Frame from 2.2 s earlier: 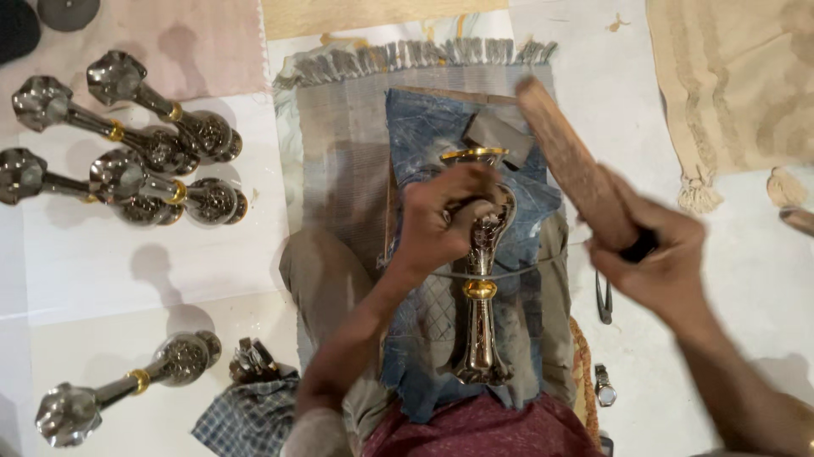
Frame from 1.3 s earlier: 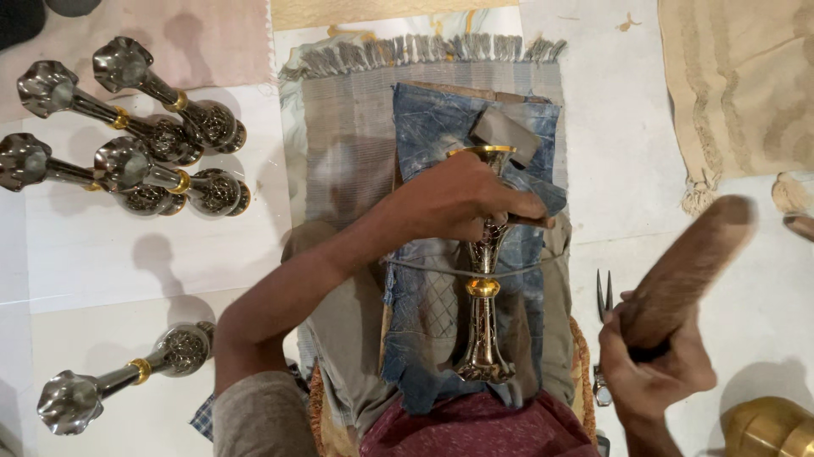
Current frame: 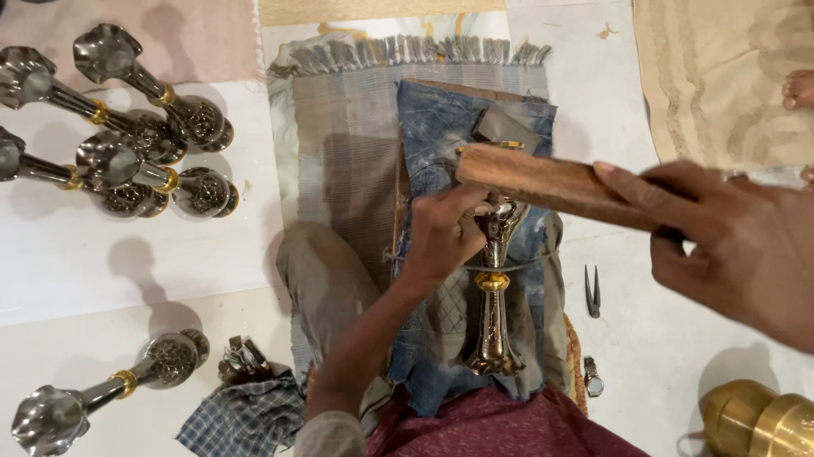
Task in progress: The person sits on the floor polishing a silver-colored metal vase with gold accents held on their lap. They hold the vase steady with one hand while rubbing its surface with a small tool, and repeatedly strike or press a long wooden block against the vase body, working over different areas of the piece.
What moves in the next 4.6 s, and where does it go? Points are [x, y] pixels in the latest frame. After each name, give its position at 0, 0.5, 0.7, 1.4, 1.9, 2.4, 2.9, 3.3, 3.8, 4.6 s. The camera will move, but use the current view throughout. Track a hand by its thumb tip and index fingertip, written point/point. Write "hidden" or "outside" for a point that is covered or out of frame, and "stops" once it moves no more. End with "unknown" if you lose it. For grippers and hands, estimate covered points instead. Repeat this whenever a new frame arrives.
long wooden block: [591, 194] [606, 198] [511, 388] [568, 296] [646, 246] [597, 290] [600, 290] [597, 256] [618, 237] [615, 214]
small metal chisel: [473, 198] [453, 219] [423, 182] [521, 207] [534, 215] [534, 232] [519, 233] [501, 219] [454, 240] [500, 214]
silver vase with gold accents: [493, 254] [494, 257] [493, 254] [504, 265] [506, 268] [495, 264] [491, 264] [488, 263] [487, 263] [494, 264]
left hand: [477, 205]/[486, 189] [455, 210]/[468, 190] [436, 191]/[421, 166] [501, 222]/[528, 187] [512, 219]/[543, 206] [503, 228]/[548, 229] [488, 222]/[536, 225] [475, 226]/[517, 207] [452, 226]/[470, 213] [477, 216]/[504, 198]
right hand: [656, 237]/[614, 167] [642, 233]/[568, 184] [530, 390]/[504, 357] [545, 336]/[545, 325] [647, 295]/[688, 245] [591, 332]/[624, 293] [600, 323]/[629, 285] [622, 297]/[623, 245] [642, 265]/[591, 211] [617, 273]/[637, 205]

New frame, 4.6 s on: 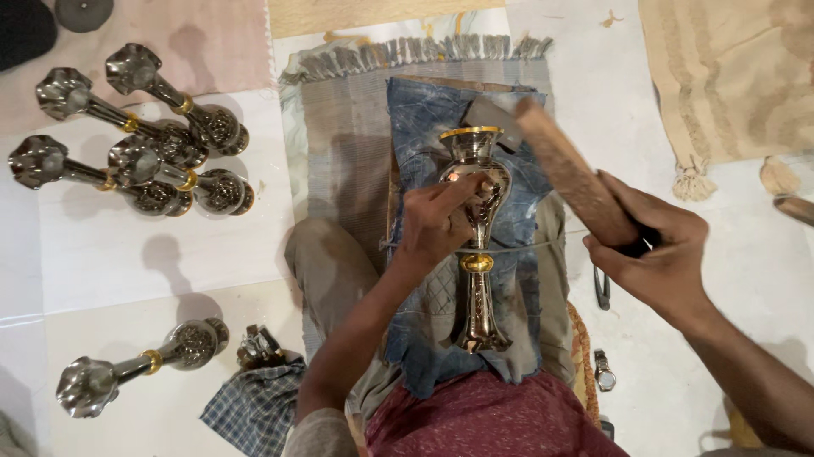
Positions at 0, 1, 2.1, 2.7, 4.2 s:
long wooden block: [586, 182] [593, 286] [592, 210] [556, 197] [621, 344]
small metal chisel: [481, 189] [505, 227] [428, 239] [458, 203] [452, 201]
left hand: [460, 192]/[482, 172] [482, 210]/[516, 218] [444, 224]/[453, 214] [451, 211]/[468, 198] [462, 206]/[463, 193]
right hand: [592, 240]/[604, 170] [582, 286]/[599, 266] [619, 239]/[537, 197] [606, 232]/[580, 182] [548, 327]/[565, 316]

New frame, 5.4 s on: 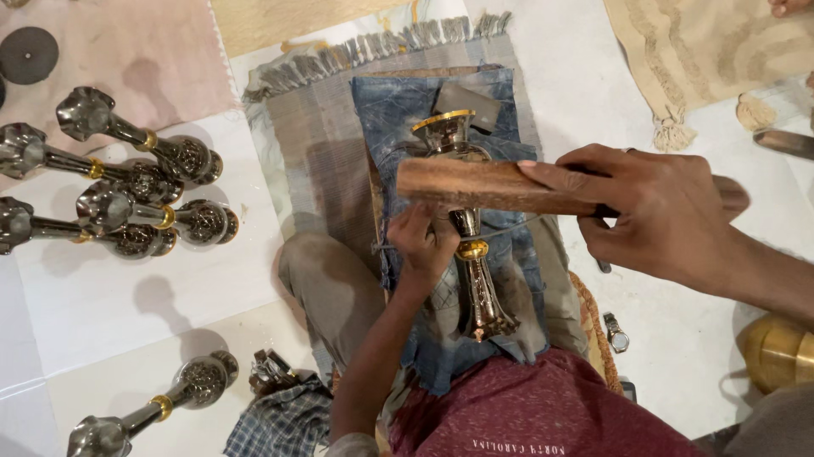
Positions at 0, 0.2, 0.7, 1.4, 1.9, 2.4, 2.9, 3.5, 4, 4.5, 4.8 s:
long wooden block: [566, 190] [538, 180] [610, 199] [562, 248] [581, 216] [569, 189] [574, 199] [524, 188] [580, 178] [523, 345] [518, 357]
small metal chisel: [430, 222] [435, 206] [456, 211] [488, 218] [464, 206] [441, 221] [443, 214] [445, 206] [417, 193] [391, 181] [389, 179]
left hand: [441, 196]/[442, 192] [438, 201]/[437, 188] [444, 208]/[458, 196] [480, 211]/[495, 206] [443, 212]/[463, 190] [441, 211]/[441, 195] [448, 214]/[456, 197] [429, 210]/[440, 207] [430, 210]/[433, 201] [404, 187]/[386, 168] [400, 187]/[384, 168]
right hand: [584, 210]/[519, 173] [592, 212]/[549, 166] [607, 214]/[568, 184] [582, 257]/[586, 234] [594, 248]/[600, 200] [583, 207]/[526, 163] [570, 215]/[544, 188] [562, 240]/[553, 175] [587, 203]/[492, 178] [539, 354]/[526, 317] [510, 351]/[516, 314]

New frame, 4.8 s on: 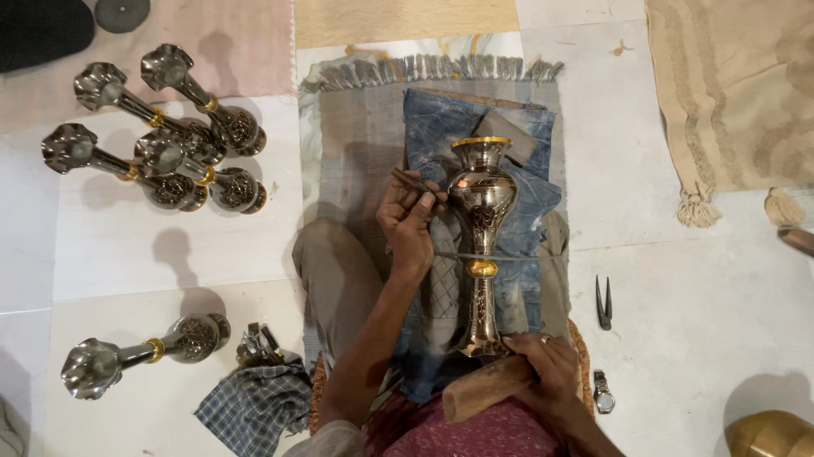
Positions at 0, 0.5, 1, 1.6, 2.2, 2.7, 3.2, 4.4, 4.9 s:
long wooden block: [502, 382] [494, 371] [556, 307] [550, 298] [549, 291] [553, 249] [521, 241] [564, 271] [547, 317]
small metal chisel: [418, 185] [448, 206] [516, 226] [521, 249] [510, 240] [474, 228] hidden [519, 239] [515, 261]
left hand: [428, 195]/[416, 175] [458, 220]/[455, 197] [494, 223]/[531, 217] [499, 232]/[531, 242] [492, 230]/[520, 232] [458, 228]/[478, 203] [467, 241]/[452, 229] [494, 233]/[517, 228] [506, 248]/[524, 249]
right hand: [496, 375]/[509, 339] [512, 372]/[508, 347] [531, 347]/[539, 340] [541, 339]/[571, 302] [556, 328]/[579, 301] [600, 310]/[600, 257] [572, 270]/[564, 231] [560, 306]/[567, 282] [537, 334]/[553, 320]

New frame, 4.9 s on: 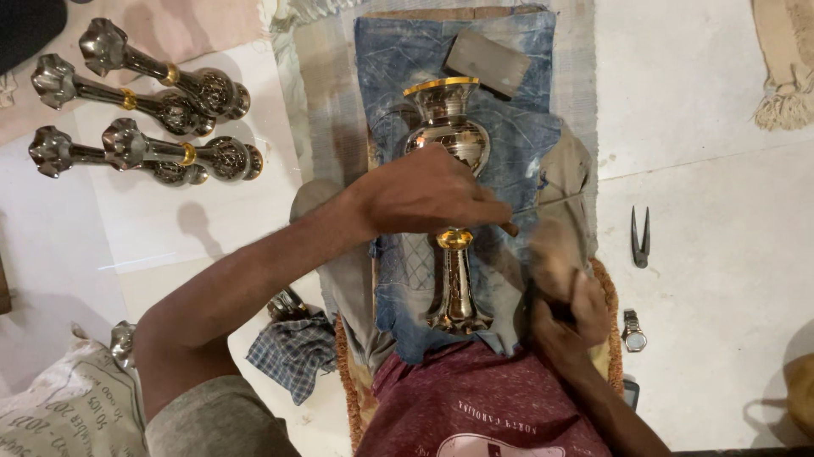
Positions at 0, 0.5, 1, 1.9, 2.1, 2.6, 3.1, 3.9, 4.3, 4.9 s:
long wooden block: [557, 269] [550, 321] [467, 371] [594, 265] [601, 273] [582, 204] [517, 165] [511, 185] [510, 159] [558, 185]
small metal chisel: [500, 222] [451, 163] [429, 168] [499, 199] [501, 201] [472, 182] [429, 178] [448, 179] [458, 179] [489, 185]
left hand: [489, 207]/[511, 207] [432, 150]/[461, 149] [427, 169]/[439, 157] [484, 183]/[515, 185] [485, 181]/[515, 190] [453, 178]/[474, 170] [419, 183]/[425, 160] [443, 194]/[452, 180] [451, 199]/[457, 178] [465, 189]/[495, 176]
right hand: [547, 288]/[563, 273] [510, 324]/[532, 289] [489, 332]/[481, 319] [553, 284]/[579, 261] [564, 277]/[578, 269] [605, 253]/[613, 201] [599, 211]/[539, 141] [562, 207]/[506, 158] [570, 204]/[533, 145] [582, 230]/[578, 187]

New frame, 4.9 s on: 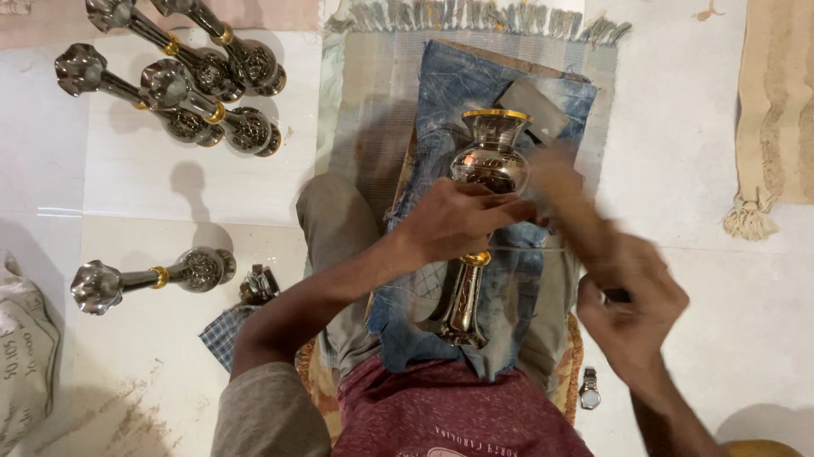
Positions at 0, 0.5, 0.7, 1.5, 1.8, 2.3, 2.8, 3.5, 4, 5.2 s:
long wooden block: [585, 228] [585, 284] [569, 272] [595, 216] [591, 222] [556, 217] [556, 234] [573, 221] [603, 239] [584, 272]
small metal chisel: [524, 213] [534, 203] [540, 208] [490, 198] hidden hidden hidden hidden [502, 169] [542, 208]
left hand: [499, 212]/[534, 206] [500, 192]/[545, 191] [510, 190]/[555, 195] [482, 200]/[502, 172] [469, 210]/[479, 197] [476, 215]/[472, 204] [493, 208]/[489, 190] [493, 214]/[520, 199] [494, 176]/[507, 155] [518, 192]/[560, 203]
right hand: [595, 273]/[607, 233] [532, 314]/[559, 294] [546, 317]/[582, 278] [631, 266]/[630, 213] [617, 257]/[579, 199] [596, 258]/[551, 198] [573, 249]/[526, 206] [617, 260]/[618, 209] [579, 295]/[602, 246] [569, 308]/[583, 297]

